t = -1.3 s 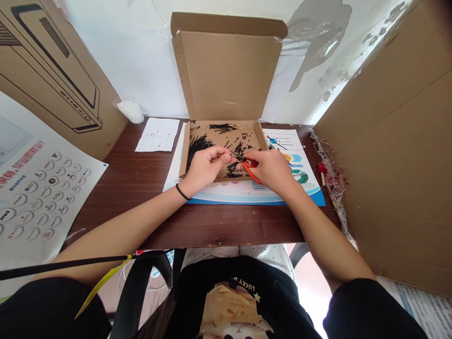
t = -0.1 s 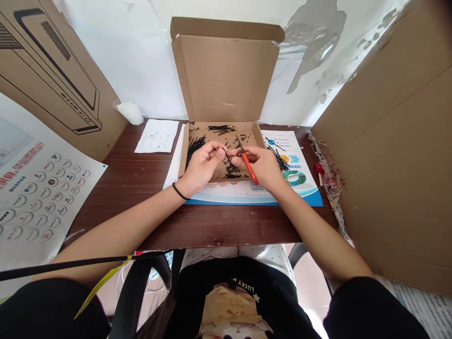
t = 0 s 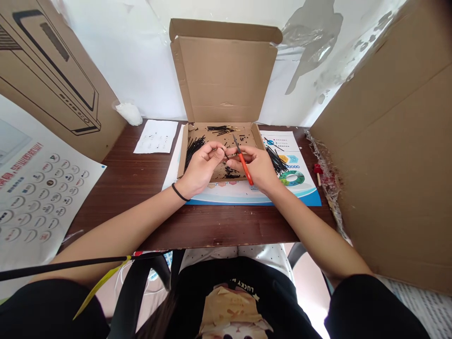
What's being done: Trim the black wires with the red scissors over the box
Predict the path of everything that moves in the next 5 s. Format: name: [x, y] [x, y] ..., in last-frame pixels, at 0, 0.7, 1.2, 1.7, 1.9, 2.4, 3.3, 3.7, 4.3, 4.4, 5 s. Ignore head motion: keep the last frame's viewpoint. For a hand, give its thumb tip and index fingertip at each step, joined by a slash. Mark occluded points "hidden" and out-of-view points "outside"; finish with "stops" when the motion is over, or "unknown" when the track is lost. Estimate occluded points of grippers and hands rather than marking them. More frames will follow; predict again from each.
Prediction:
short black wire: [225, 154] [229, 153] [226, 162] [226, 161] [227, 161] [219, 159] [217, 158] [217, 159] [218, 158] [218, 157] [223, 155]
left hand: [226, 150]/[224, 151] [226, 152]/[227, 153] [231, 155]/[224, 164] [225, 158]/[233, 155] [226, 158]/[234, 157] [231, 158]/[232, 161] [227, 156]/[229, 158] [227, 156]/[229, 160] [228, 156]/[231, 159] [228, 154]/[231, 158] [227, 148]/[227, 153]
right hand: [224, 164]/[228, 157] [227, 164]/[234, 154] [228, 175]/[233, 163] [229, 175]/[233, 162] [228, 174]/[232, 161] [230, 166]/[233, 157] [232, 167]/[232, 156] [232, 165]/[233, 157] [233, 161]/[236, 156] [233, 162]/[236, 158] [230, 166]/[231, 161]

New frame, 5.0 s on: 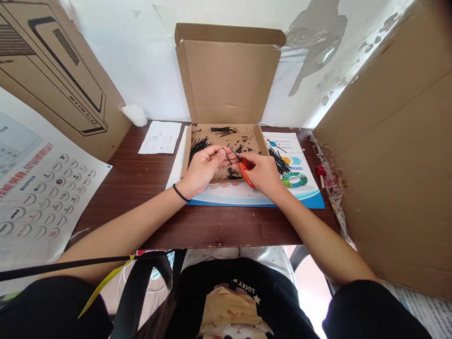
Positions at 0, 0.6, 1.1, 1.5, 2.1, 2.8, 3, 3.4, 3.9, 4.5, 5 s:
red-handled scissors: [242, 167] [243, 167] [243, 169] [244, 164] [242, 160] [242, 159] [241, 160] [242, 160] [252, 156] [241, 165] [242, 166]
short black wire: [225, 156] [219, 158] [220, 159] [226, 154] [228, 155] [224, 152] [225, 153] [216, 149] [221, 169] [221, 151] [228, 155]
left hand: [230, 149]/[230, 154] [230, 155]/[231, 157] [228, 157]/[232, 158] [229, 151]/[231, 155] [212, 140]/[211, 149] [230, 152]/[229, 159] [227, 152]/[226, 158] [215, 138]/[214, 148] [228, 153]/[227, 162] [226, 151]/[224, 154] [231, 154]/[227, 156]
right hand: [232, 167]/[234, 162] [232, 166]/[236, 163] [232, 166]/[237, 166] [230, 160]/[235, 161] [225, 163]/[231, 161] [225, 163]/[230, 160] [224, 163]/[228, 162] [227, 162]/[232, 161] [233, 153]/[237, 148] [229, 161]/[231, 159] [230, 162]/[234, 161]

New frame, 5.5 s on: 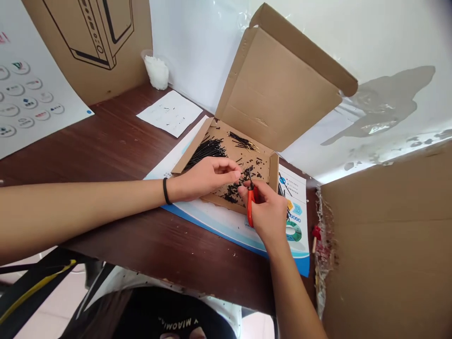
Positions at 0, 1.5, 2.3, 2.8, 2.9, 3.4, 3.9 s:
short black wire: [239, 176] [240, 176] [224, 182] [240, 172] [240, 172] [237, 176] [237, 175]
right hand: [239, 188]/[243, 185] [238, 187]/[242, 194] [239, 185]/[244, 196] [240, 186]/[243, 187] [240, 186]/[243, 187] [238, 187]/[240, 191] [240, 188]/[245, 196]

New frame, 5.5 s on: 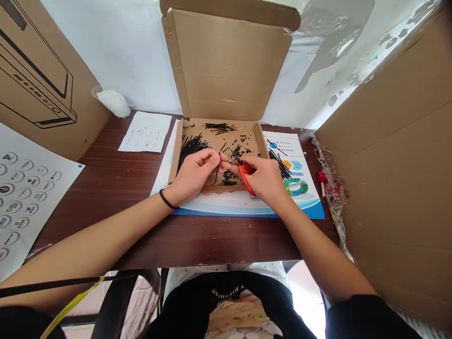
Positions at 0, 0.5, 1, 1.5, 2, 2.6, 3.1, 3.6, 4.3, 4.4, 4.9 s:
short black wire: [217, 172] [218, 160] stops
left hand: [224, 154]/[226, 161] [229, 159]/[228, 160] [228, 158]/[228, 160] [228, 158]/[228, 161] [228, 158]/[229, 162] [230, 159]/[230, 164] [230, 159]/[227, 160] [230, 162]/[224, 160] stops
right hand: [229, 167]/[239, 173] [229, 167]/[232, 162] [228, 170]/[230, 166] [228, 170]/[232, 167] [228, 170]/[233, 169] [233, 166]/[240, 171] [231, 169]/[237, 171] [230, 170]/[233, 172] [233, 168]/[240, 174] [231, 169]/[240, 177] [230, 170]/[235, 174]

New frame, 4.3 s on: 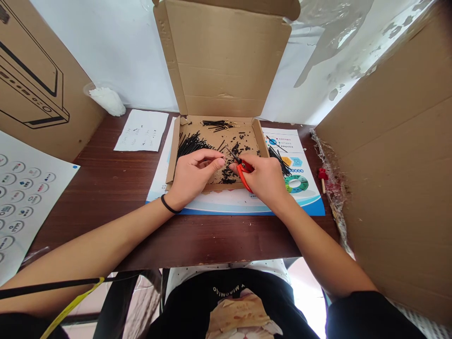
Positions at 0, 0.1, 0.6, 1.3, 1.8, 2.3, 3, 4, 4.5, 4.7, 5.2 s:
left hand: [229, 160]/[224, 158] [229, 161]/[223, 158] [229, 160]/[223, 159] [220, 151]/[219, 153] [223, 153]/[220, 154] [226, 159]/[222, 157] [224, 160]/[224, 160] [223, 160]/[226, 160] [224, 155]/[223, 153] [223, 153]/[222, 154] [222, 151]/[221, 155]
right hand: [232, 166]/[239, 172] [230, 167]/[239, 174] [228, 168]/[234, 172] [220, 170]/[223, 160] [218, 173]/[224, 163] [225, 168]/[230, 164] [225, 169]/[231, 170] [227, 168]/[238, 174] [222, 170]/[225, 163] [218, 174]/[222, 163] [219, 175]/[223, 162]

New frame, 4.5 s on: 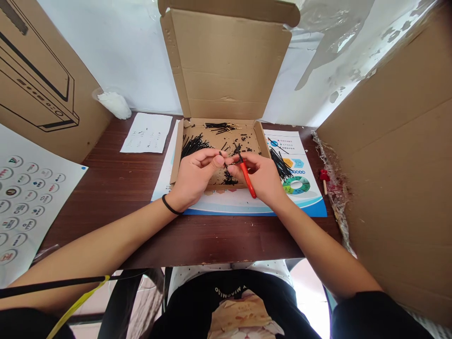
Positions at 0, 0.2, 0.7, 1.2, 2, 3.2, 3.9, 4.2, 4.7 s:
red-handled scissors: [245, 171] [243, 170] [243, 170] [244, 169] [242, 169] [239, 173] [244, 170] [244, 169] [274, 155]
short black wire: [224, 158] [223, 160] [223, 160] [223, 159] [224, 162] [212, 163] [213, 165] [224, 163] hidden
left hand: [226, 156]/[225, 155] [225, 155]/[224, 155] [224, 153]/[224, 157] [222, 150]/[220, 155] [228, 158]/[226, 159] [224, 160]/[226, 160] [224, 162]/[227, 160] [227, 159]/[225, 157] [214, 150]/[212, 157]
right hand: [224, 170]/[227, 164] [220, 175]/[224, 164] [221, 176]/[225, 163] [222, 173]/[229, 164] [219, 173]/[229, 169] [229, 172]/[230, 164] [231, 166]/[233, 164] [224, 170]/[229, 161] [274, 154]/[267, 149]

